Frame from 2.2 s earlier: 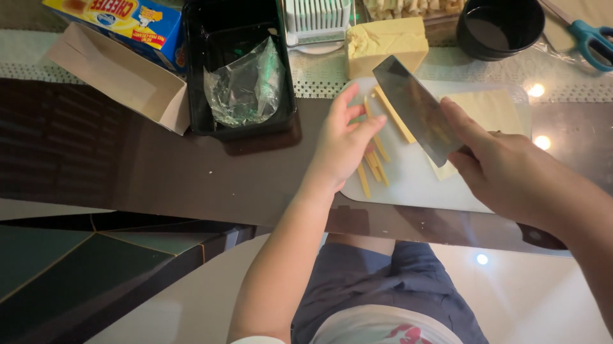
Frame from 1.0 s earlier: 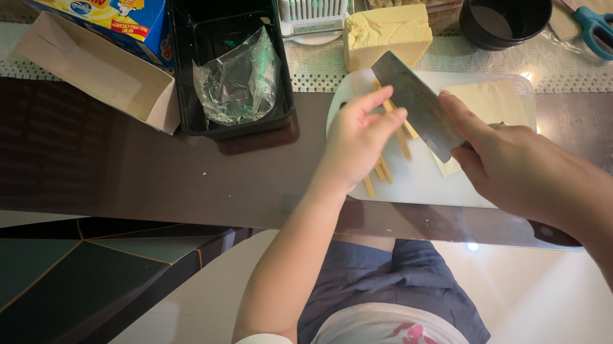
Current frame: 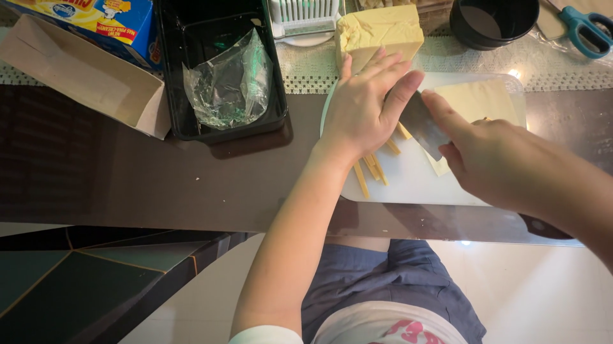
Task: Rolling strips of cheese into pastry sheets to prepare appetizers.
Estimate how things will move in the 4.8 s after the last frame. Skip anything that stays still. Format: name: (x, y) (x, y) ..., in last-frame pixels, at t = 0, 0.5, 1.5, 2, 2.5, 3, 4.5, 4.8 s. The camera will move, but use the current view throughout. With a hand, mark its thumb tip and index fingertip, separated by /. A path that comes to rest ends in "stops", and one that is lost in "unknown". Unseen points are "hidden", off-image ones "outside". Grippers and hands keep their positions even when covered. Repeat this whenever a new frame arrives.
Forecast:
cleaver with wooden handle: (428, 129) (430, 135) (410, 100) (432, 104) (535, 91) (542, 128) (570, 125) (570, 125)
thin pastry sheet: (438, 163) (438, 163) (438, 163) (438, 163) (438, 163) (399, 106) hidden (432, 164)
thin cheese strip: hidden hidden (356, 81) (366, 94) (353, 128) (342, 130) (381, 134) (424, 144)
left hand: (416, 82)/(411, 68) (436, 90)/(422, 68) (314, 52)/(351, 40) (331, 68)/(358, 58) (366, 120)/(353, 100) (408, 144)/(412, 135) (377, 133)/(377, 103) (417, 140)/(432, 132)
right hand: (449, 152)/(435, 95) (445, 161)/(441, 105) (438, 151)/(438, 78) (443, 148)/(428, 93) (523, 141)/(536, 109) (536, 163)/(538, 135) (399, 142)/(406, 143) (448, 155)/(449, 145)

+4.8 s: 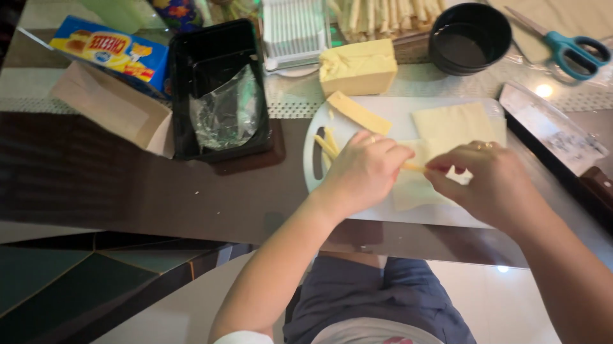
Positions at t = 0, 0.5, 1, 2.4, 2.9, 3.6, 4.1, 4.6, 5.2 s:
thin pastry sheet: (417, 180) (417, 180) (417, 180) (428, 192) (432, 184) (432, 184) (432, 184) (429, 181) (435, 176)
thin cheese strip: (412, 166) (413, 184) (412, 184) (363, 158) (369, 157) (425, 183) (422, 187) (426, 187) (431, 191)
left hand: (397, 164)/(410, 156) (396, 170)/(414, 164) (402, 152)/(399, 148) (345, 130)/(346, 131) (369, 135)/(370, 131) (415, 179)/(414, 177) (408, 185)/(405, 183) (432, 218)/(431, 215) (425, 189)/(436, 170)
right hand: (431, 177)/(433, 167) (438, 208)/(442, 191) (471, 208)/(473, 203) (430, 184)/(437, 164) (482, 199)/(502, 153) (456, 191)/(452, 178) (460, 194)/(452, 185) (469, 222)/(447, 187) (456, 191)/(461, 177)

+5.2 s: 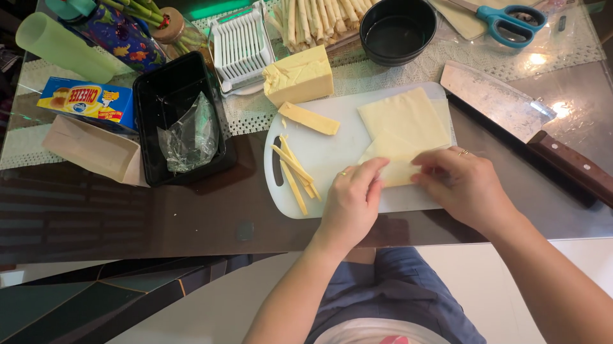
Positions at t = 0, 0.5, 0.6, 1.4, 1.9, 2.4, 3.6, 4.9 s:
thin pastry sheet: (397, 167) (399, 167) (400, 166) (397, 173) (393, 174) (392, 173) (388, 182) (389, 201)
thin cheese strip: (397, 182) (400, 180) (400, 181) (414, 183) (404, 180) (402, 179) (386, 190) (390, 213)
left hand: (382, 182)/(386, 163) (387, 193)/(391, 181) (386, 191)/(390, 180) (406, 204)/(410, 184) (409, 203)/(421, 174) (409, 205)/(413, 178) (359, 186)/(356, 181) (366, 222)/(370, 211)
right hand: (417, 180)/(420, 165) (416, 189)/(418, 181) (417, 187)/(418, 180) (440, 190)/(439, 178) (437, 183)/(446, 177) (430, 181)/(426, 166) (431, 210)/(415, 194) (423, 227)/(412, 207)

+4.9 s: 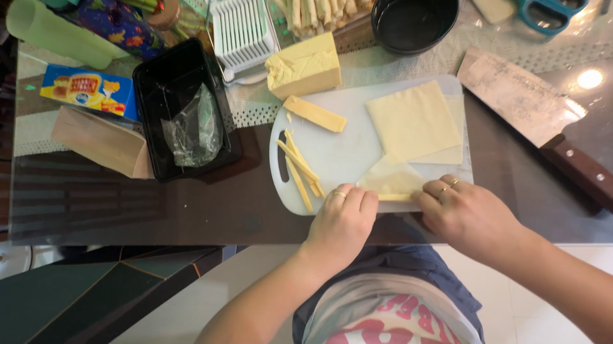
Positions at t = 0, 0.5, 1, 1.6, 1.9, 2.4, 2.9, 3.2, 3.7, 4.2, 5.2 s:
thin pastry sheet: (393, 183) (390, 182) (386, 175) (386, 172) (384, 171) (381, 168) (367, 117) (356, 68) (351, 22) (364, 39) (366, 6)
thin cheese strip: (393, 197) (390, 193) (385, 185) (386, 180) (384, 179) (378, 176) (366, 121) (354, 72) (351, 24) (363, 43) (366, 7)
left hand: (367, 207)/(371, 196) (353, 198)/(368, 191) (358, 204)/(372, 187) (359, 193)/(368, 180) (356, 189)/(365, 176) (360, 189)/(364, 167) (376, 141)/(386, 120) (353, 63)/(362, 59) (359, 37)/(370, 31) (357, 32)/(367, 22) (378, 20)/(388, 10)
right hand: (426, 212)/(416, 190) (426, 201)/(412, 189) (429, 205)/(405, 183) (424, 194)/(410, 178) (416, 180)/(409, 172) (410, 198)/(391, 172) (380, 142)/(382, 125) (391, 61)/(394, 49) (364, 73)/(367, 2) (395, 41)/(406, 45) (377, 53)/outside

